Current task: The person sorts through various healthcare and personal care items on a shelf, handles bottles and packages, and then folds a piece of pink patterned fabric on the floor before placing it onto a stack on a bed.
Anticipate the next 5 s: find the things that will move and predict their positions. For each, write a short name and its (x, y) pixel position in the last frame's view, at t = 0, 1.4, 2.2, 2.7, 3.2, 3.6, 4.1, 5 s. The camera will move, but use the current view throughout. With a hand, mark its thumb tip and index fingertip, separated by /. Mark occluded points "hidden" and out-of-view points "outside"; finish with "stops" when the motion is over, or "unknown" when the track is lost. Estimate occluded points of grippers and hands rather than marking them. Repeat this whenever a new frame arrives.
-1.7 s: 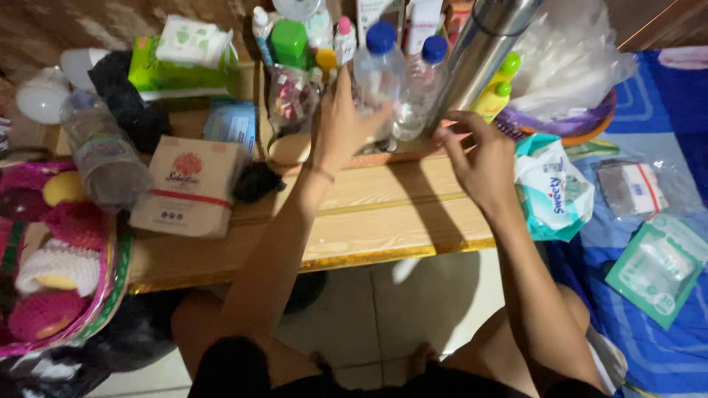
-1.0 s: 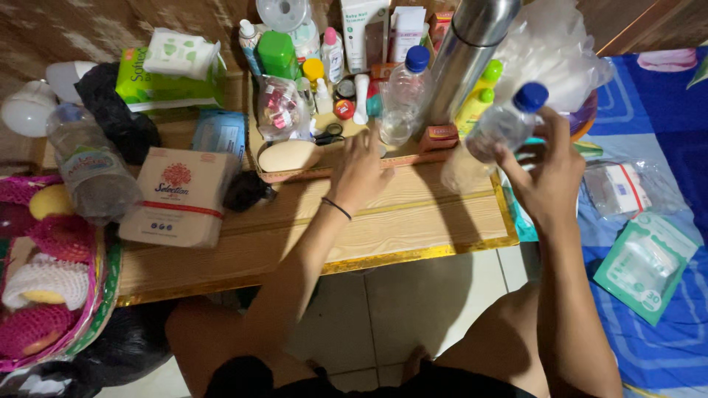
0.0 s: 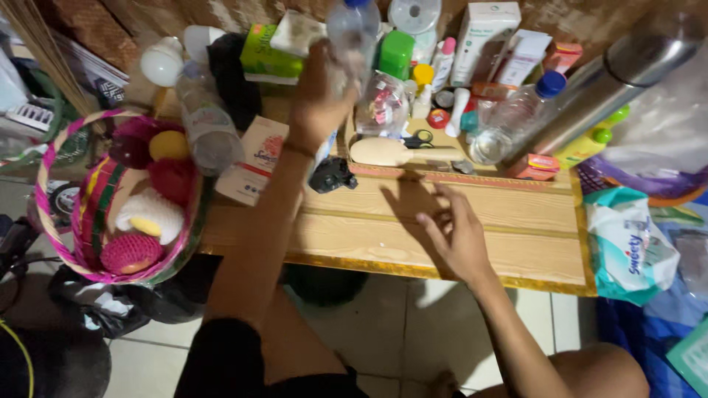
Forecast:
small clear bottle with blue cap: (350, 44) (343, 22) stops
small cotton pack in clear bag: outside outside outside outside (589, 237) (442, 219) (415, 228) (397, 236)
left hand: (360, 88)/(337, 56) (347, 43)/(323, 23) (560, 281)/(571, 265) (552, 280)/(558, 266) (543, 273)/(528, 199) (423, 208)/(410, 199) (391, 234)/(377, 201) (283, 223)/(278, 183)
right hand: (423, 218)/(439, 185) (429, 221)/(436, 214) outside outside (590, 284)/(627, 247) (477, 257)/(500, 207) (460, 224)/(467, 213) (427, 255)/(432, 232)

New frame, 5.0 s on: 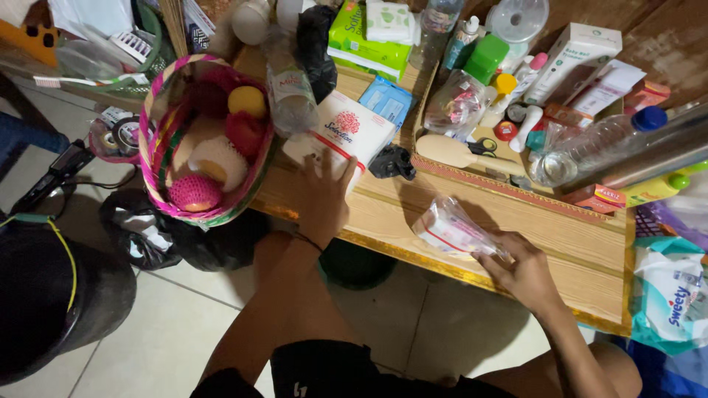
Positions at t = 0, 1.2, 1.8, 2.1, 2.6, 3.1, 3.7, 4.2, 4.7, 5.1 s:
small cotton pack in clear bag: (454, 230) (455, 228) (453, 165) (383, 71) (376, 74) stops
white Selection cotton pack: (341, 137) (368, 100) (360, 116) stops
small crumpled black plastic bag: (392, 163) (392, 163) (355, 178) (336, 194) (353, 168) (420, 170) (440, 137) (464, 158) (406, 188) (458, 211)
larger black plastic bag: (316, 51) (316, 51) (316, 51) (316, 51) (316, 51) (323, 38) (354, 9) (446, 153) (401, 184) (463, 208)
left hand: (344, 193)/(352, 155) (381, 153)/(385, 119) (346, 194)/(346, 175) (322, 212)/(320, 193) (346, 182)/(334, 156) (323, 42)/(323, 25) outside (445, 173)/(440, 134) (386, 185)/(382, 168) (440, 209)/(446, 195)
right hand: (480, 255)/(488, 235) (476, 254)/(490, 234) (477, 186)/(496, 166) (414, 71)/(426, 51) (359, 163)/(347, 138) (429, 169)/(432, 153) (451, 140)/(458, 122) (461, 162)/(480, 144) (410, 222)/(414, 184) (472, 225)/(475, 203)

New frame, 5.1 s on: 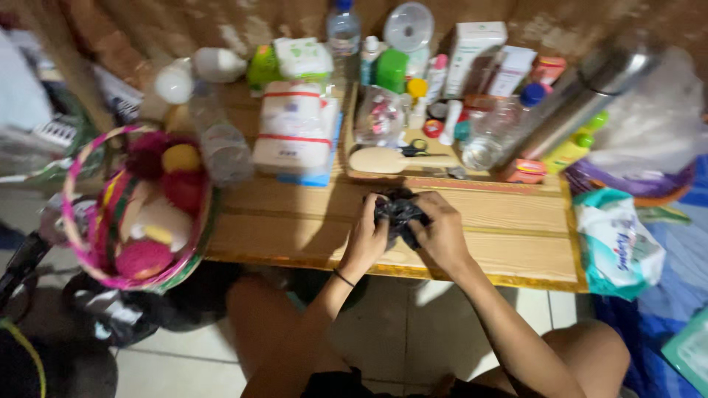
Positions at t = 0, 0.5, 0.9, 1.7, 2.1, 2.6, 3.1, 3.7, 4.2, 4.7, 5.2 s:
small crumpled black plastic bag: (400, 214) (533, 228) (621, 229) (660, 112) (634, 127) hidden hidden hidden hidden hidden hidden
larger black plastic bag: (396, 212) (539, 225) (639, 227) (675, 111) (649, 126) (622, 128) (622, 128) (622, 128) (622, 128) hidden hidden
flat teal pouch: (690, 348) (690, 348) (690, 348) (690, 348) (690, 348) (690, 348) (690, 348) outside (620, 290) (347, 225) (315, 213)
translucent white plastic bag: (647, 116) (647, 116) (647, 116) (629, 111) (643, 112) (641, 121) (659, 128) (659, 128) (659, 128) hidden hidden
left hand: (383, 217)/(384, 203) (505, 233)/(510, 197) (604, 234)/(596, 224) (665, 167)/(657, 150) (652, 146)/(650, 132) (647, 159)/(647, 136) (655, 187)/(698, 141) (633, 266)/(647, 261) (533, 275)/(515, 218) (316, 241)/(298, 227) (286, 247)/(280, 223)
right hand: (412, 226)/(409, 205) (526, 250)/(548, 224) (600, 259)/(633, 234) (661, 127)/(662, 100) (629, 144)/(632, 127) (615, 133)/(608, 126) outside outside (648, 303)/(644, 294) (392, 223)/(398, 198) (346, 256)/(342, 232)

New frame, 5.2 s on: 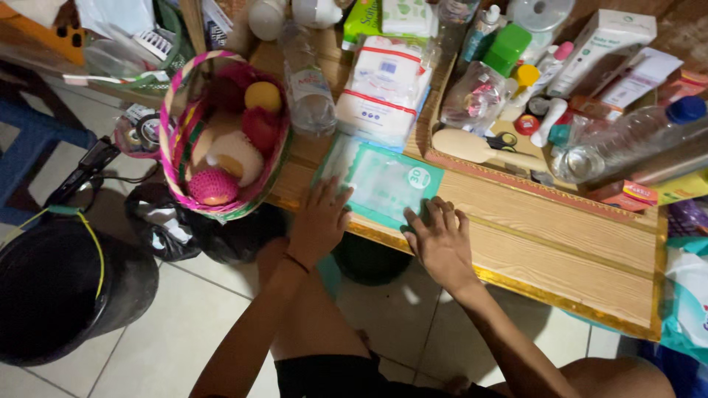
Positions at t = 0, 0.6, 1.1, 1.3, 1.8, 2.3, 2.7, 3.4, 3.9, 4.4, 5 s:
small cotton pack in clear bag: (389, 67) (389, 67) (389, 67) (389, 67) (389, 67) (389, 67) (389, 67) (389, 67) (389, 67) (389, 67) (365, 53)
white Selection cotton pack: (374, 114) (374, 114) (374, 114) (374, 114) (374, 114) (374, 114) (374, 114) (374, 114) (374, 114) (366, 112) (363, 102)
large clear water bottle: (308, 82) (308, 82) (308, 92) (320, 83) (440, 53) (455, 64) (407, 61) outside (315, 30) (260, 36) (306, 17)
pink woven fruit basket: (226, 138) (229, 135) (236, 138) (233, 138) (239, 136) (250, 118) (249, 103) (247, 90) stops
left hand: (348, 210)/(347, 184) (200, 185)/(147, 184) (206, 197)/(175, 184) (207, 199)/(178, 187) (209, 195)/(185, 182) (264, 183)/(192, 165) (265, 159)/(192, 144) (264, 151)/(199, 138) (311, 98)/(239, 51) (296, 75)/(246, 38) (340, 77)/(286, 20)
right hand: (406, 234)/(407, 209) (317, 110)/(338, 91) (311, 114)/(349, 87) (340, 140)/(360, 106) (418, 132)/(452, 70) (428, 150)/(457, 99) (387, 154)/(415, 100) (311, 43)/outside (317, 114)/(338, 60) (372, 151)/(394, 83) (373, 127)/(389, 70)

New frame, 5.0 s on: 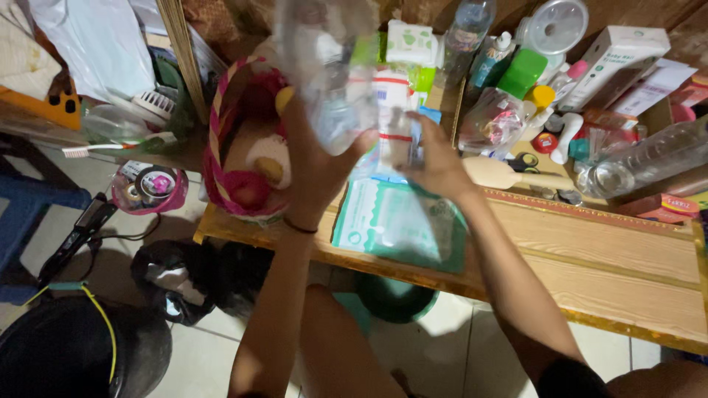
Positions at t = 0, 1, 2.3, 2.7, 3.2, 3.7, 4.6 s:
small cotton pack in clear bag: (385, 96) (371, 104) stops
white Selection cotton pack: (389, 146) (361, 150) stops
large clear water bottle: (330, 72) (488, 40) (454, 51) (448, 54) (455, 51) (466, 36) (447, 59)
green wipes pack: (393, 61) (373, 52) (379, 58) (375, 58) (401, 70) (377, 65) (377, 65)
white tissue pack with green print: (413, 44) (398, 40) stops
left hand: (376, 132)/(315, 81) (428, 117)/(421, 100) (349, 25)/(325, 22) (344, 39)/(350, 51) (393, 49)/(377, 21) (445, 60)/(435, 21) (445, 165)/(444, 131)
right hand: (398, 168)/(410, 110) (505, 21)/outside (455, 61)/(524, 3) (448, 73)/(505, 14) (434, 80)/(478, 46) (440, 89)/(490, 53) (458, 165)/(457, 141)

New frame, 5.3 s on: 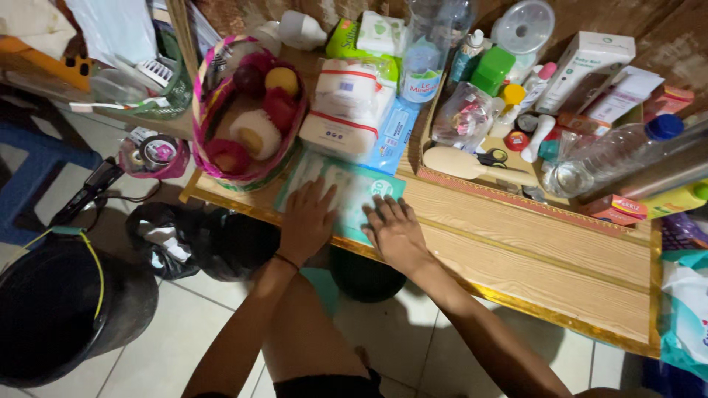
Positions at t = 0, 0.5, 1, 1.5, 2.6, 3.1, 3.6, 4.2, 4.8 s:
left hand: (334, 213)/(334, 186) (349, 204)/(341, 179) (510, 254)/(529, 204) (603, 282)/(640, 234) unknown
right hand: (366, 230)/(366, 207) (381, 222)/(377, 207) (541, 196)/(502, 190) (662, 248)/(653, 227) unknown

